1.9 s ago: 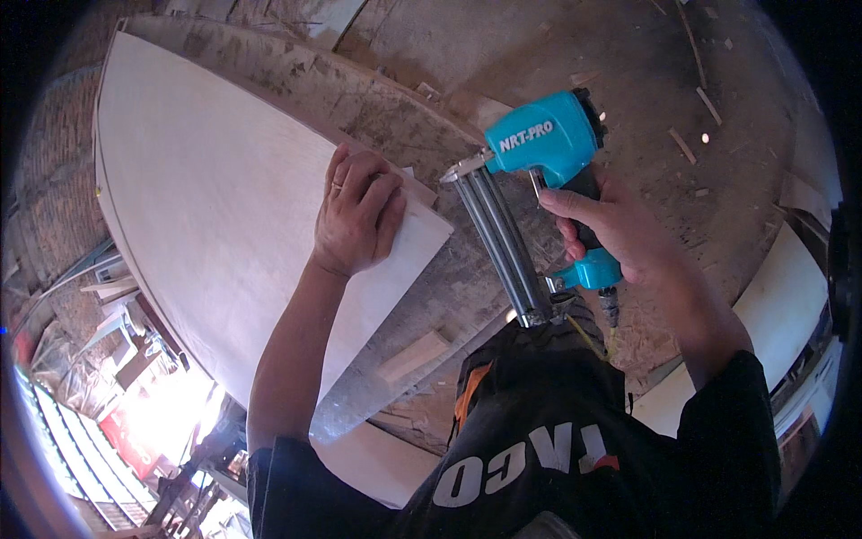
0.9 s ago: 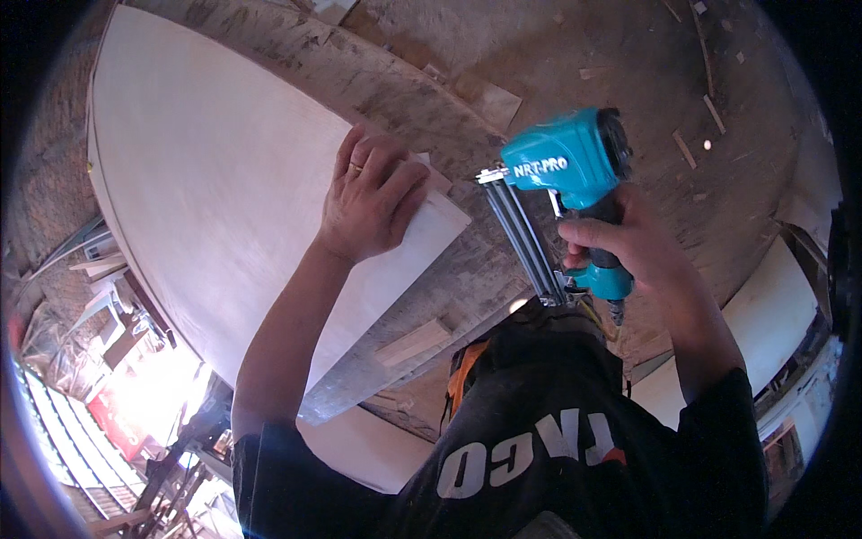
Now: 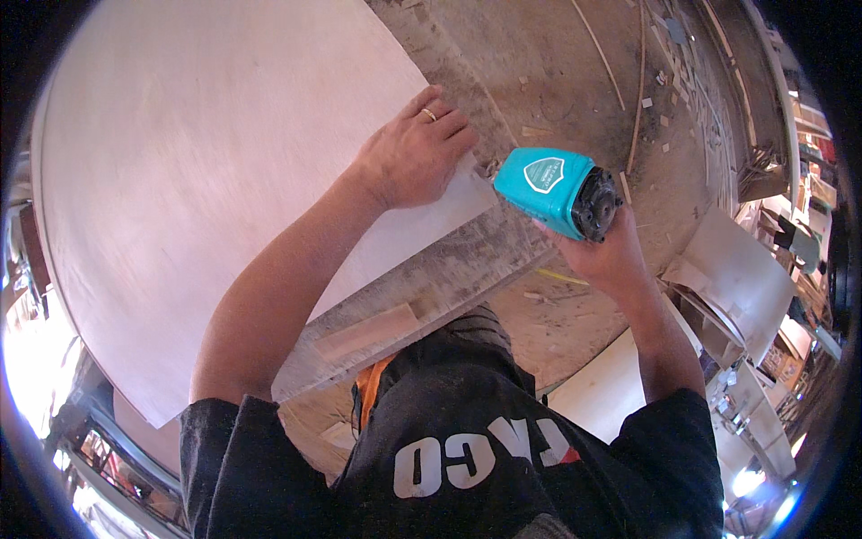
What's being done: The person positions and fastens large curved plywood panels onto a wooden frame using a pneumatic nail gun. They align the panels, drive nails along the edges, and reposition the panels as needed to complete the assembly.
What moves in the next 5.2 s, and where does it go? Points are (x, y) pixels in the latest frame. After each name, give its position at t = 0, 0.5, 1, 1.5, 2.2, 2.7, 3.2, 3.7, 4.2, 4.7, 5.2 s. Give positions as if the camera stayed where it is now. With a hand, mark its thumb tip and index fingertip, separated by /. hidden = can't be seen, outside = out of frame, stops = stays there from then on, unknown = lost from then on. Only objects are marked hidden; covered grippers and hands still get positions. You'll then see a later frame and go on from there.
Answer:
teal pneumatic nail gun: (555, 195) (549, 180) (546, 172) (626, 244) (694, 161) (653, 72) outside outside outside outside outside
left hand: (450, 151)/(467, 136) (444, 155)/(463, 132) (436, 148)/(476, 102) (436, 125)/(445, 67) (381, 78)/(319, 68) (390, 87)/(333, 72) (428, 138)/(373, 111) (467, 162)/(425, 177) (402, 100)/(359, 88) (408, 93)/(368, 84) (411, 97)/(374, 84)
right hand: (542, 226)/(550, 204) (550, 215)/(554, 190) (541, 206)/(545, 177) (612, 256)/(620, 242) (691, 177)/(692, 171) (664, 96)/(670, 88) outside outside (436, 12)/(441, 3) (440, 13)/(450, 2) outside

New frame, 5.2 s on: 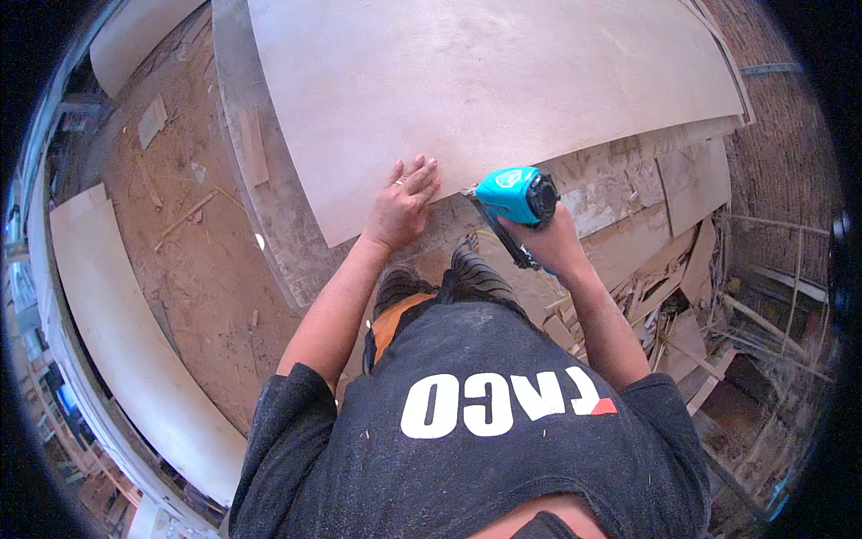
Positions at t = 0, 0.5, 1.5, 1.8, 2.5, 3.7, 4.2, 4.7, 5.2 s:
teal pneumatic nail gun: (512, 205) (500, 194) (478, 196) (483, 193) (604, 198) (574, 167) (565, 173) (549, 177) (548, 176)
left hand: (424, 205)/(438, 180) (425, 204)/(440, 182) (354, 244)/(348, 206) (358, 243)/(348, 205) (497, 182)/(500, 158) (498, 182)/(509, 161) (456, 209)/(448, 156) (418, 217)/(417, 173) (418, 215)/(415, 174)
right hand: (503, 219)/(512, 207) (493, 216)/(501, 198) (470, 217)/(484, 202) (477, 211)/(492, 195) (595, 202)/(598, 205) (567, 181)/(572, 171) (555, 185)/(559, 173) (540, 192)/(541, 179) (537, 192)/(540, 179)

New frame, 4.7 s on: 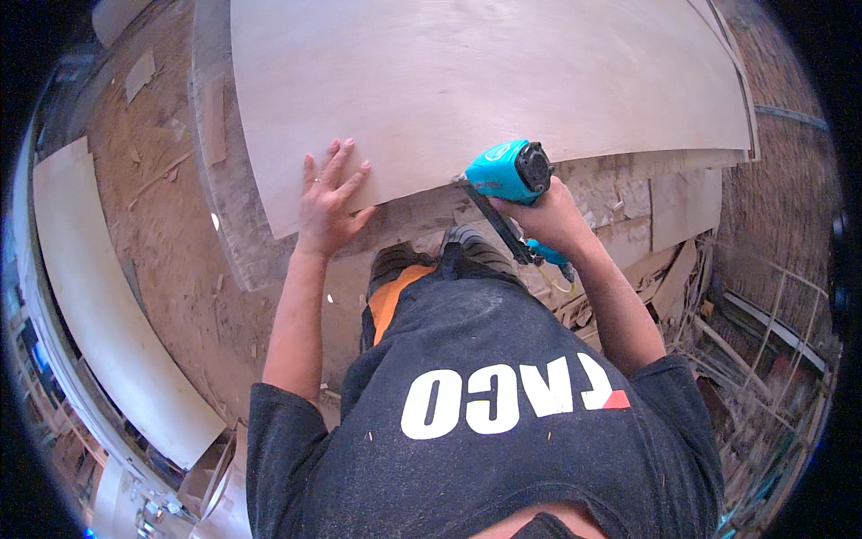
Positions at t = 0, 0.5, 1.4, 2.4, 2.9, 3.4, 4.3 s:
teal pneumatic nail gun: (510, 186) (509, 185) (601, 226) (608, 180) (601, 171) (595, 170) (579, 178)
left hand: (368, 210)/(370, 166) (368, 208)/(368, 166) (431, 186)/(421, 144) (516, 165)/(531, 152) (531, 164)/(540, 154) (532, 170)/(544, 149) (450, 191)/(460, 138)
right hand: (496, 202)/(502, 187) (493, 201)/(501, 186) (591, 226)/(596, 230) (599, 189)/(600, 182) (591, 180)/(594, 175) (585, 179)/(590, 175) (573, 190)/(577, 177)

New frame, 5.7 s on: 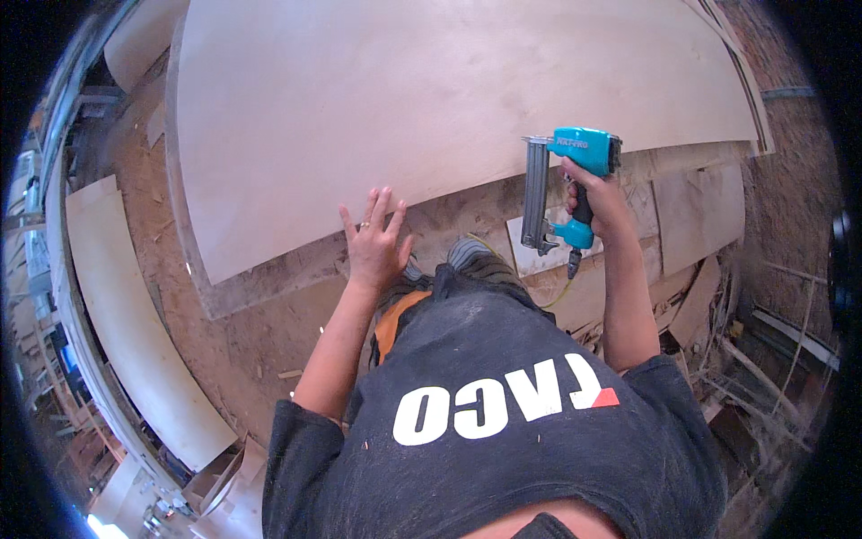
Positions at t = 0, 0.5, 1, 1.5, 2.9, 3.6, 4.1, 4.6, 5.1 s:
teal pneumatic nail gun: (571, 175) (637, 164) (670, 290) (683, 220) (549, 84) stops
left hand: (409, 242)/(403, 207) (375, 303)/(363, 286) (350, 307)/(340, 294) (377, 321)/(366, 312) (344, 380)/(344, 378) (391, 388)/(388, 385) (386, 377)/(385, 376) (380, 379)/(377, 376) (357, 370)/(357, 370)
right hand: (565, 161)/(565, 173) (638, 148)/(632, 163) (680, 275)/(672, 284) (693, 206)/(684, 218) (429, 191)/(419, 173) (435, 193)/(415, 174) (445, 186)/(417, 174) (442, 191)/(421, 179) (462, 238)/(460, 220)

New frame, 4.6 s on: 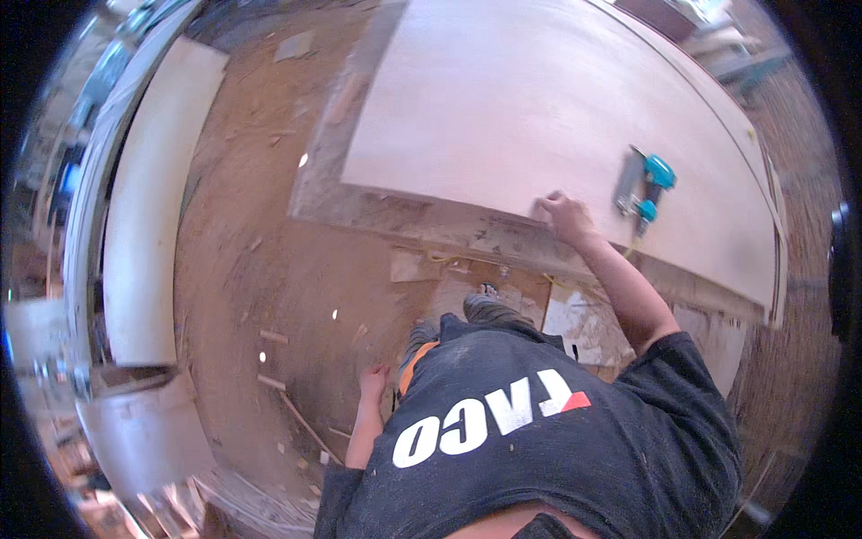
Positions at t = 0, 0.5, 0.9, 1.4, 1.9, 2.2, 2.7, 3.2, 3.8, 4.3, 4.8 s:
teal pneumatic nail gun: (646, 186) (646, 186) (646, 186) (634, 180) (619, 182) (568, 159) (422, 168) (298, 190) (334, 182) (340, 177) (346, 176)
left hand: (386, 369)/(382, 367) (367, 352)/(365, 353) (384, 328)/(382, 330) (403, 347)/(397, 353) (434, 292)/(423, 299) (478, 236)/(475, 241) (385, 208)/(415, 205) (279, 242)/(316, 228) (307, 255)/(349, 232) (316, 245)/(358, 224) (321, 248)/(364, 224)
right hand: (548, 219)/(536, 204) (550, 258)/(555, 243) (617, 247)/(621, 243) (630, 193)/(637, 199) (617, 203)/(629, 195) (573, 190)/(585, 170) (457, 200)/(462, 166) (435, 285)/(422, 248) (425, 282)/(432, 224) (437, 268)/(446, 212) (437, 272)/(450, 211)

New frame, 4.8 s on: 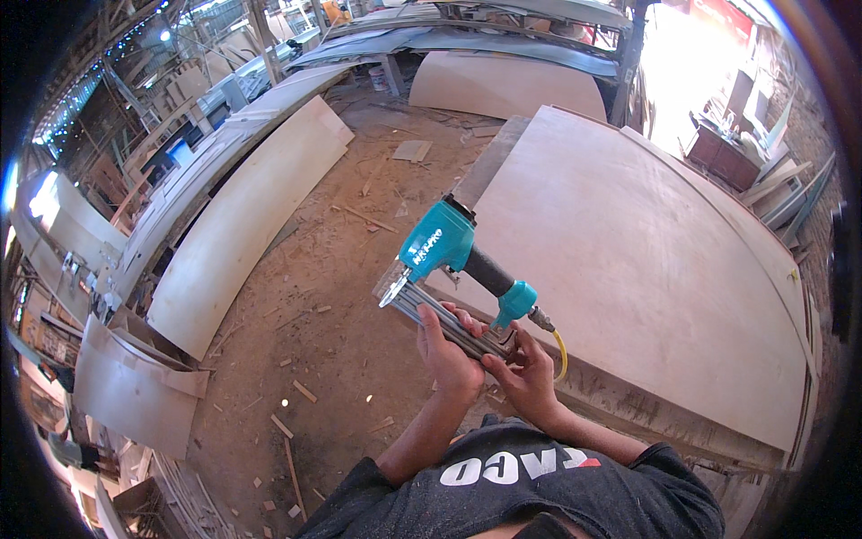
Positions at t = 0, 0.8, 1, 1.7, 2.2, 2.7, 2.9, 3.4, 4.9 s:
teal pneumatic nail gun: (450, 269) (456, 266) (455, 269) (459, 275) (463, 275) (428, 287) (406, 303) (409, 311) (438, 294)
left hand: (415, 310)/(448, 307) (431, 300)/(448, 297) (425, 300)/(448, 297) (429, 298)/(454, 299) (437, 298)/(462, 298) (395, 313)/(431, 311) (385, 319)/(421, 322) (392, 328)/(422, 335) (429, 307)/(457, 309)
right hand: (486, 358)/(509, 321) (502, 368)/(510, 323) (515, 376)/(515, 337) (531, 396)/(524, 360) (550, 398)/(538, 381) (532, 406)/(516, 366) (495, 410)/(462, 344) (481, 400)/(432, 349) (482, 381)/(461, 328)

